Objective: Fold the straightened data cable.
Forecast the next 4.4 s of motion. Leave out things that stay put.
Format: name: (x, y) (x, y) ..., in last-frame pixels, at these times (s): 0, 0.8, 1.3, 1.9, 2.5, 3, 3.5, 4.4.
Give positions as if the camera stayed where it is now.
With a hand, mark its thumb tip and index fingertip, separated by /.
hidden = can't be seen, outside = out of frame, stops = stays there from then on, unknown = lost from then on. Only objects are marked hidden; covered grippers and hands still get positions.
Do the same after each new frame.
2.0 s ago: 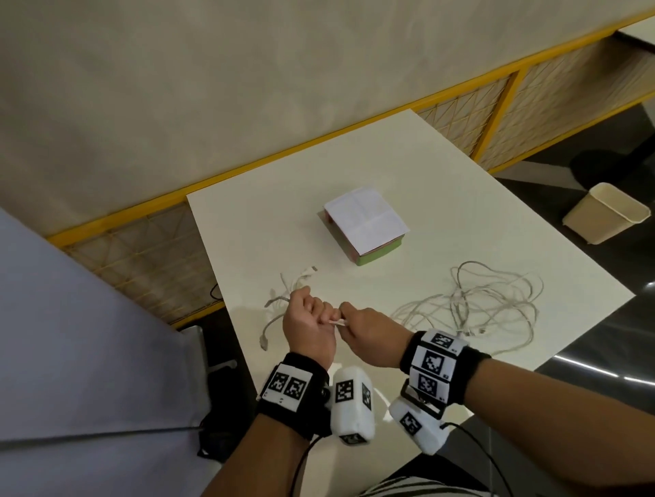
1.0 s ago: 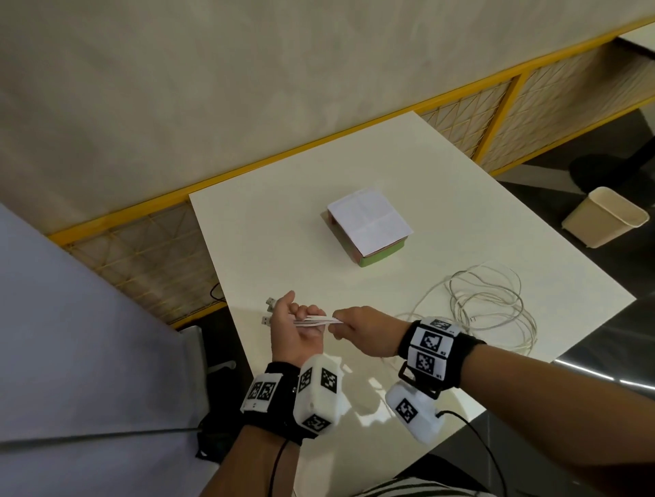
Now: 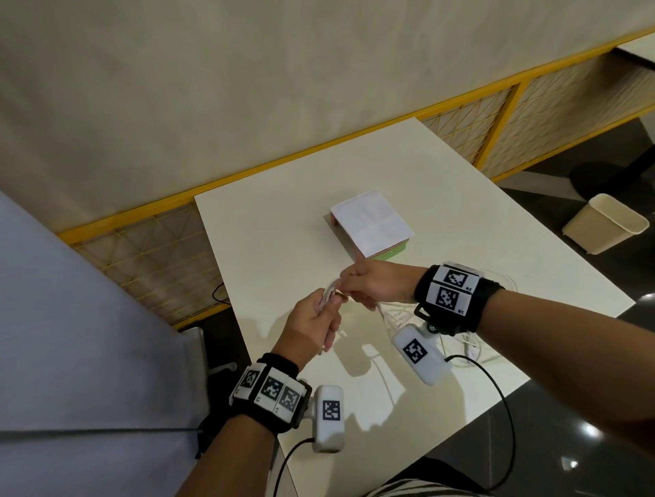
white data cable: (377, 313) (331, 310) (327, 302) (326, 291) (305, 285) (295, 301) (331, 306) (344, 314)
left hand: (337, 293)/(343, 306) (358, 326)/(344, 318) (348, 304)/(332, 320) (345, 291)/(341, 309) (330, 298)/(323, 310) (319, 288)/(300, 311) (302, 284)/(338, 320) (357, 321)/(351, 333)
right hand: (335, 284)/(352, 298) (313, 264)/(329, 294) (315, 261)/(326, 286) (317, 247)/(333, 277) (329, 353)/(313, 325) (356, 334)/(363, 331) (335, 290)/(319, 266) (332, 293)/(356, 294)

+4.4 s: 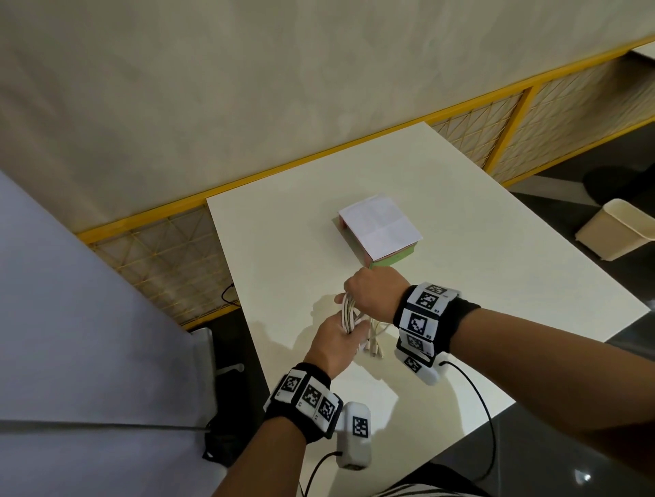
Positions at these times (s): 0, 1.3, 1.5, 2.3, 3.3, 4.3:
white data cable: (352, 316) (337, 295) (338, 296) (334, 295) (316, 292) (338, 307)
left hand: (365, 322)/(359, 334) (351, 300)/(361, 308) (359, 305)/(360, 305) (362, 305)/(361, 311) (348, 300)/(333, 310) (364, 322)/(354, 321)
right hand: (341, 294)/(364, 296) (348, 284)/(357, 292) (347, 278)/(358, 291) (343, 276)/(333, 288) (370, 363)/(385, 368) (332, 302)/(330, 282)

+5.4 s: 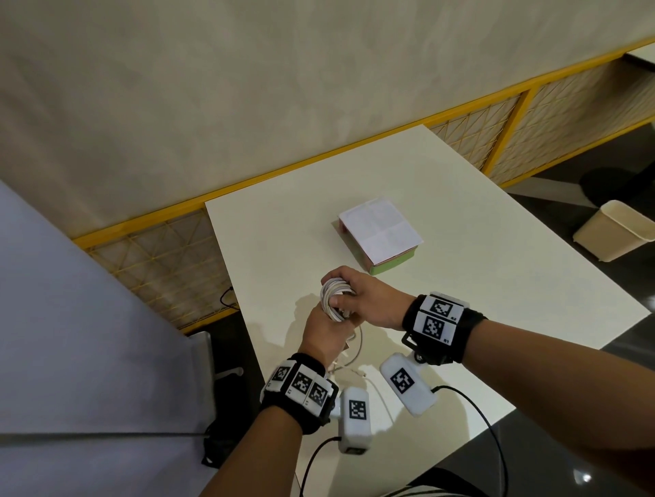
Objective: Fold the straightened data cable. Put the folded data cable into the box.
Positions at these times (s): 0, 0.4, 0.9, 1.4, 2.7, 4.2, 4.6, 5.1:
white data cable: (337, 302) (325, 291) (295, 284) (293, 291) (333, 311) (305, 319) (312, 308) (371, 266)
left hand: (356, 317)/(354, 309) (352, 296)/(355, 295) (314, 272)/(318, 282) (316, 290)/(311, 305) (354, 318)/(355, 323) (334, 329)/(333, 331) (334, 318)/(326, 327) (368, 277)/(361, 276)
right hand: (329, 298)/(322, 282) (326, 298)/(329, 277) (340, 345)/(339, 352) (362, 333)/(375, 337) (345, 296)/(338, 276) (330, 341)/(328, 323) (389, 310)/(393, 291) (409, 288)/(398, 256)

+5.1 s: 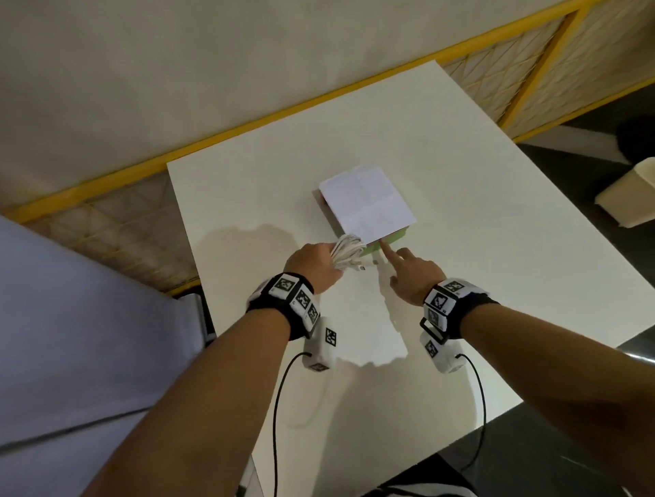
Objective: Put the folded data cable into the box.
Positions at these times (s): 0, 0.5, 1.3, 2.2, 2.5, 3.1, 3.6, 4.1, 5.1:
white data cable: (348, 253) (363, 258) (360, 261) (394, 268) (399, 268) (394, 257) (385, 255) stops
green box drawer: (387, 241) (394, 242) (406, 275) (402, 272) (402, 272) (402, 272) (402, 272) (400, 267) (394, 260)
left hand: (343, 267)/(336, 264) (347, 269)/(346, 266) (341, 271)/(350, 253) (369, 268)/(374, 266) (382, 271)/(391, 260) (368, 245)/(336, 215) (365, 251)/(343, 222) stops
right hand: (393, 277)/(383, 238) (395, 264)/(386, 240) (423, 309)/(427, 309) (384, 284)/(392, 266) (394, 274)/(401, 268) (420, 267)/(422, 269) (408, 262)/(410, 259) (379, 273)/(409, 241) (375, 265)/(403, 241)

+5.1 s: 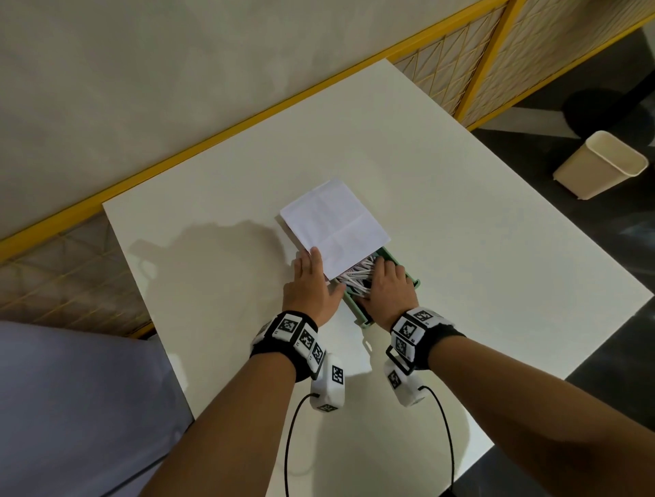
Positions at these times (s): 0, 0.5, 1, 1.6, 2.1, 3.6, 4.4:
green box drawer: (372, 285) (368, 287) (373, 284) (378, 283) (376, 268) (363, 266) (363, 263)
left hand: (343, 281)/(310, 247) (357, 287)/(308, 248) (346, 281)/(310, 248) (348, 267)/(356, 238) (340, 279)/(362, 246) (314, 268)/(351, 246) (321, 269)/(352, 248)
right hand: (353, 292)/(379, 260) (374, 291)/(378, 247) (398, 290)/(393, 265) (409, 277)/(409, 252) (404, 246)/(377, 262) (361, 266)/(359, 270) (365, 266)/(354, 266)

